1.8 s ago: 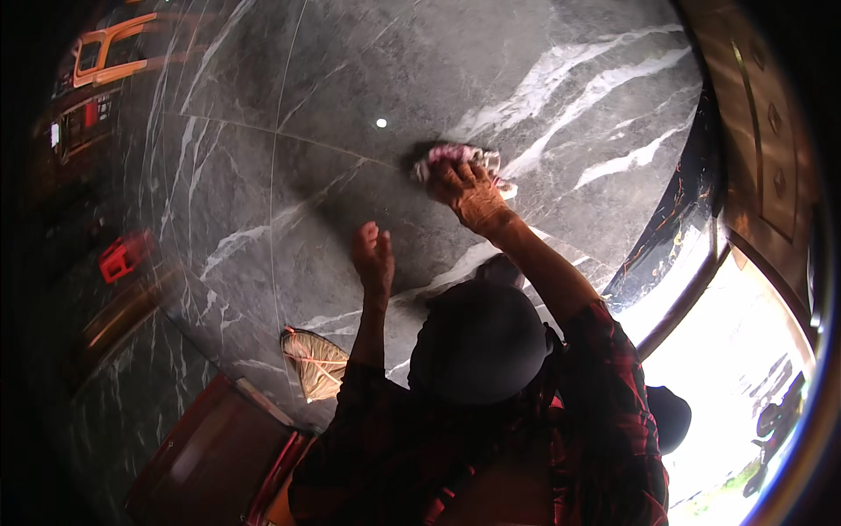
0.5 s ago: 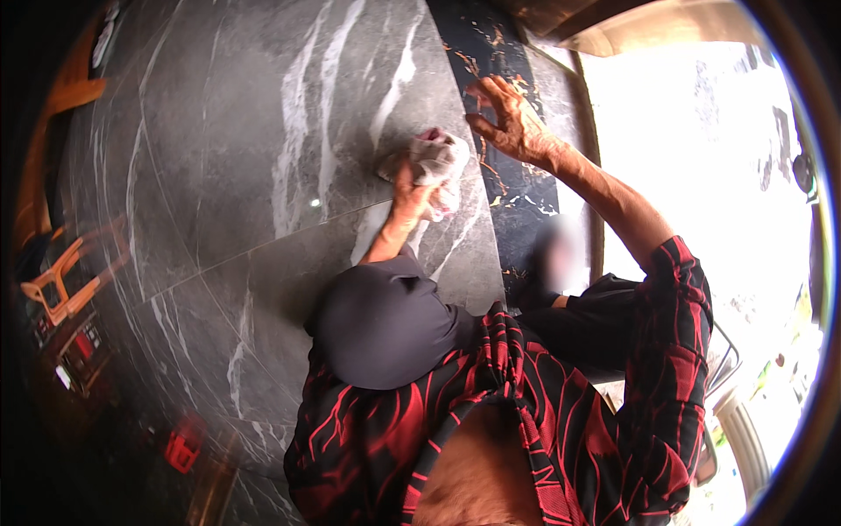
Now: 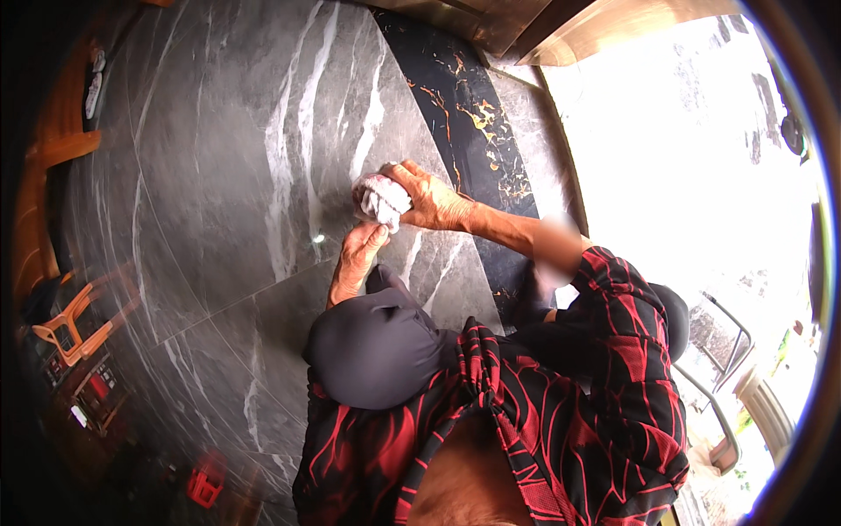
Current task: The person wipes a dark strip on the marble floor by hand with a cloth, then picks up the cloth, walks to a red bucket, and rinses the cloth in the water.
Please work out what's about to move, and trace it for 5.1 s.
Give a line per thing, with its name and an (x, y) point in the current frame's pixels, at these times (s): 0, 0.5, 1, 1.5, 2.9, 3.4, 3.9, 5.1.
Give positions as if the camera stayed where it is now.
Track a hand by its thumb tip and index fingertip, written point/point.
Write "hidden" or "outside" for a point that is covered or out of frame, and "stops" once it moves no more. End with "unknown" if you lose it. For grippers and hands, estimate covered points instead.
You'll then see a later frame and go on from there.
white and pink cloth: (382, 200) (452, 105) (508, 109) (504, 116) (490, 115) (532, 155) (512, 121) (559, 394)
left hand: (378, 229)/(385, 219) (347, 237)/(348, 231) (366, 242)/(368, 237) (363, 249)/(364, 243) (358, 238)/(357, 231) (378, 152)/(375, 124) (401, 150)/(404, 116) (466, 179)/(483, 166)
right hand: (393, 214)/(382, 176) (460, 114)/(449, 95) (508, 117)/(508, 97) (502, 118)/(482, 95) (489, 124)/(489, 93) (522, 165)/(528, 146) (507, 141)/(521, 116) (557, 388)/(566, 391)

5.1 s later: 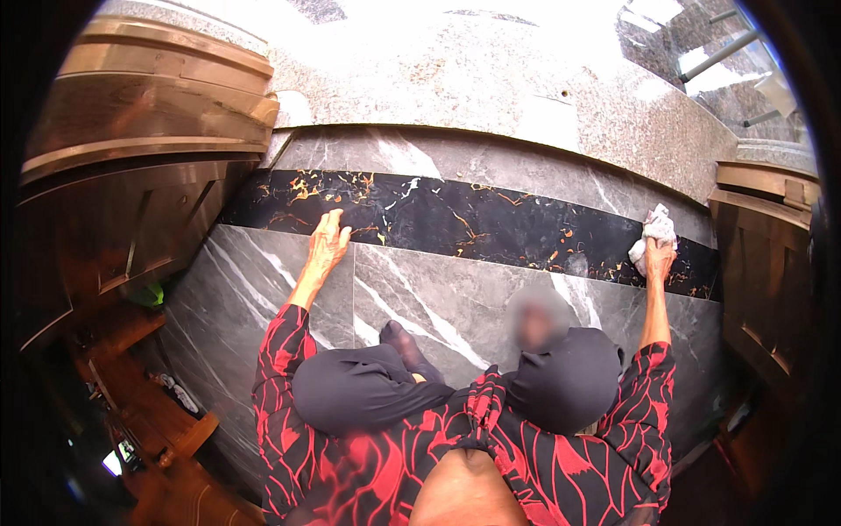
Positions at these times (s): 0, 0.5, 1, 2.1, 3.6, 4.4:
white and pink cloth: (654, 237) (542, 175) (482, 157) (483, 201) (518, 206) (454, 208)
left hand: (345, 228)/(339, 210) (441, 193)/(452, 174) (405, 209)/(412, 196) (419, 232)/(419, 224) (384, 237)/(383, 232) (388, 235)/(387, 231)
right hand: (648, 233)/(661, 224) (520, 201)/(548, 170) (487, 173)/(489, 145) (477, 222)/(492, 194) (516, 92)/(531, 74) (474, 244)/(448, 206)

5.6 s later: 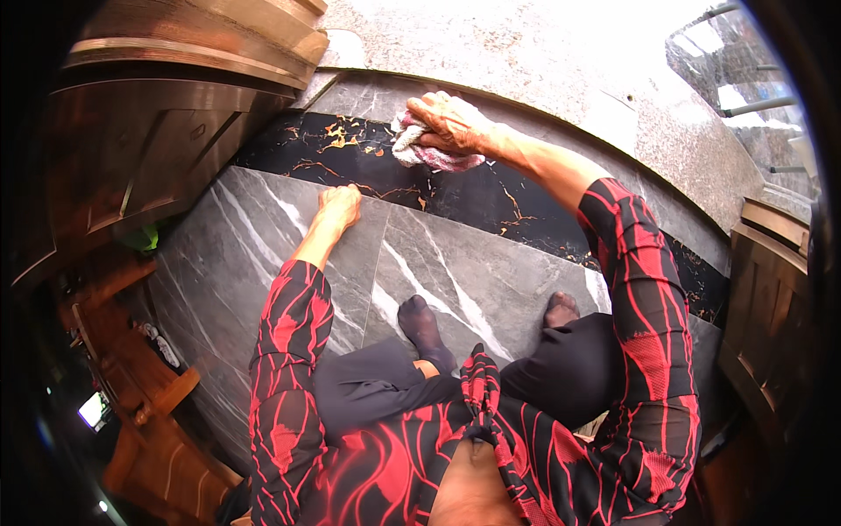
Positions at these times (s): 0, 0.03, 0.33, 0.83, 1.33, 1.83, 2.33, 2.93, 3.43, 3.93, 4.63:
white and pink cloth: (427, 139) (429, 134) (429, 179) (358, 182) (452, 148) (384, 238) (484, 149) stops
left hand: (361, 210)/(356, 194) (358, 211)/(351, 195) (361, 220)/(349, 196) (357, 223)/(334, 210) (362, 223)/(341, 211) (362, 219)/(338, 211) (427, 221)/(400, 188) (419, 184)/(394, 152) (476, 233)/(469, 191) (420, 230)/(396, 199) (461, 254)/(446, 219)
right hand: (423, 139)/(418, 115) (423, 135)/(416, 113) (447, 223)/(425, 185) (381, 215)/(348, 191) (470, 175)/(464, 142) (403, 255)/(384, 242) (500, 161)/(502, 139) stops

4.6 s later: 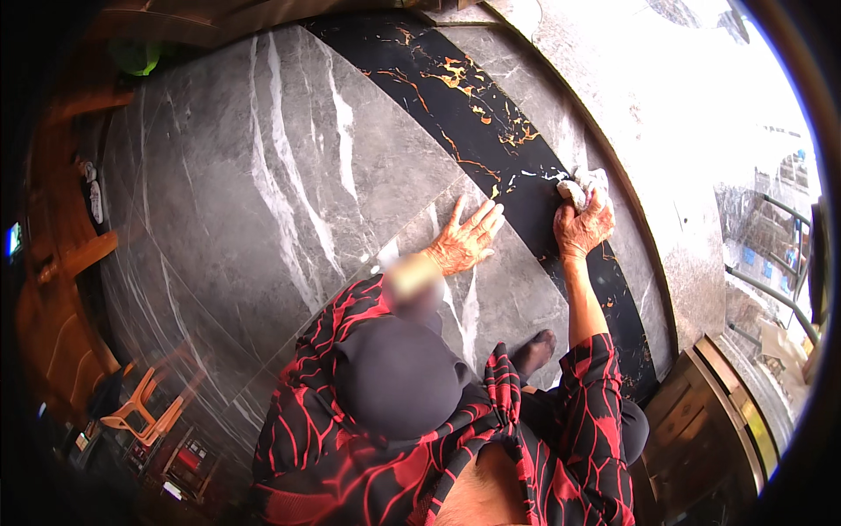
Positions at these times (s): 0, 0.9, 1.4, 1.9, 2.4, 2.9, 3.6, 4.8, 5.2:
white and pink cloth: (583, 188) (498, 162) (398, 193) (414, 173) (364, 129) (471, 201) (381, 83) (205, 230) (186, 167)
left hand: (490, 255)/(502, 219) (337, 198)/(312, 185) (360, 220)/(340, 195) (450, 225)/(432, 184) (383, 140)/(360, 111) (465, 227)/(466, 207) (422, 101)/(387, 71) (193, 227)/(186, 240) (168, 168)/(164, 170)
right hand: (570, 203)/(595, 186) (478, 186)/(490, 155) (405, 211)/(390, 188) (443, 217)/(438, 174) (506, 221)/(507, 188) (547, 199)/(562, 175) (558, 210)/(570, 186) (369, 161)/(359, 122) (375, 170)/(362, 130)

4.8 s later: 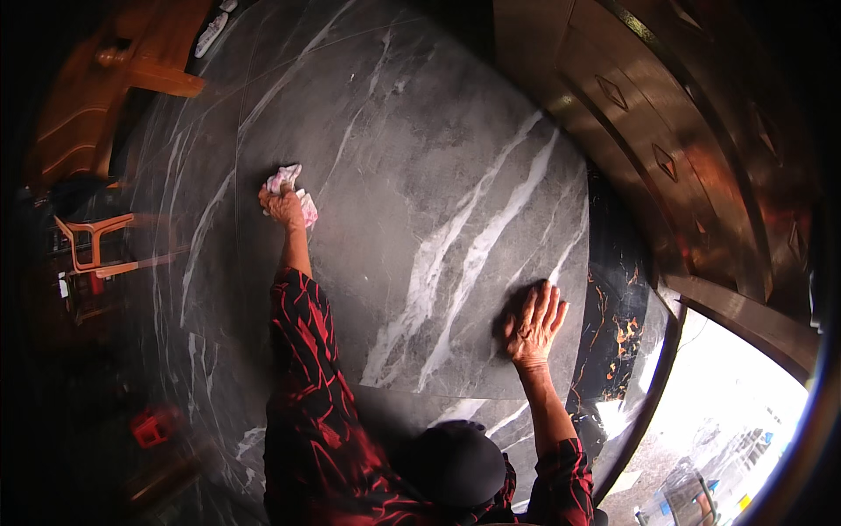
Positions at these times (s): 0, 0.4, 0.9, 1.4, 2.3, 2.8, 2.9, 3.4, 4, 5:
white and pink cloth: (290, 195) (324, 115) (381, 91) (597, 226) (505, 349) (513, 367) (511, 368) (514, 368) (532, 373) (603, 435)
left hand: (282, 181)/(263, 183) (306, 97)/(298, 93) (386, 80)/(394, 66) (595, 256)/(610, 253) (486, 312)/(506, 311) (512, 354)/(516, 338) (511, 355)/(514, 337) (513, 356)/(517, 338) (534, 374)/(542, 354) (609, 406)/(610, 394)
right hand: (509, 317)/(535, 287) (507, 327)/(530, 296) (502, 326)/(527, 294) (492, 316)/(516, 284) (572, 416)/(577, 413) (579, 365)/(587, 369) (578, 363)/(583, 367) (713, 442)/(723, 457) (542, 468)/(558, 463) (591, 436)/(604, 434)

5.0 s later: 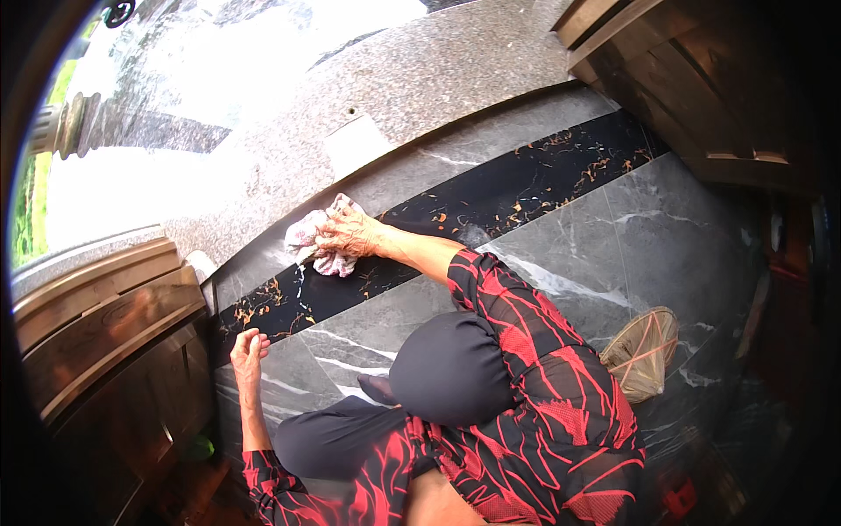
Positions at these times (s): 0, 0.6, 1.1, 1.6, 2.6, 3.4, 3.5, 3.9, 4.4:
white and pink cloth: (325, 239) (512, 122) (593, 115) (593, 110) (580, 123) (569, 147) (589, 151) (492, 143) (320, 253)
left hand: (257, 336)/(258, 330) (315, 288)/(308, 272) (387, 284)/(351, 237) (389, 286)/(353, 240) (392, 284)/(353, 240) (324, 242)/(290, 235) (309, 232)/(278, 232) (370, 203)/(338, 199) (313, 265)/(318, 249)
right hand: (332, 254)/(320, 243) (528, 127)/(532, 117) (562, 107)/(588, 98) (592, 115)/(605, 97) (576, 111)/(587, 95) (569, 147)/(581, 124) (584, 136)/(599, 123) (471, 141)/(482, 118) (340, 262)/(316, 230)

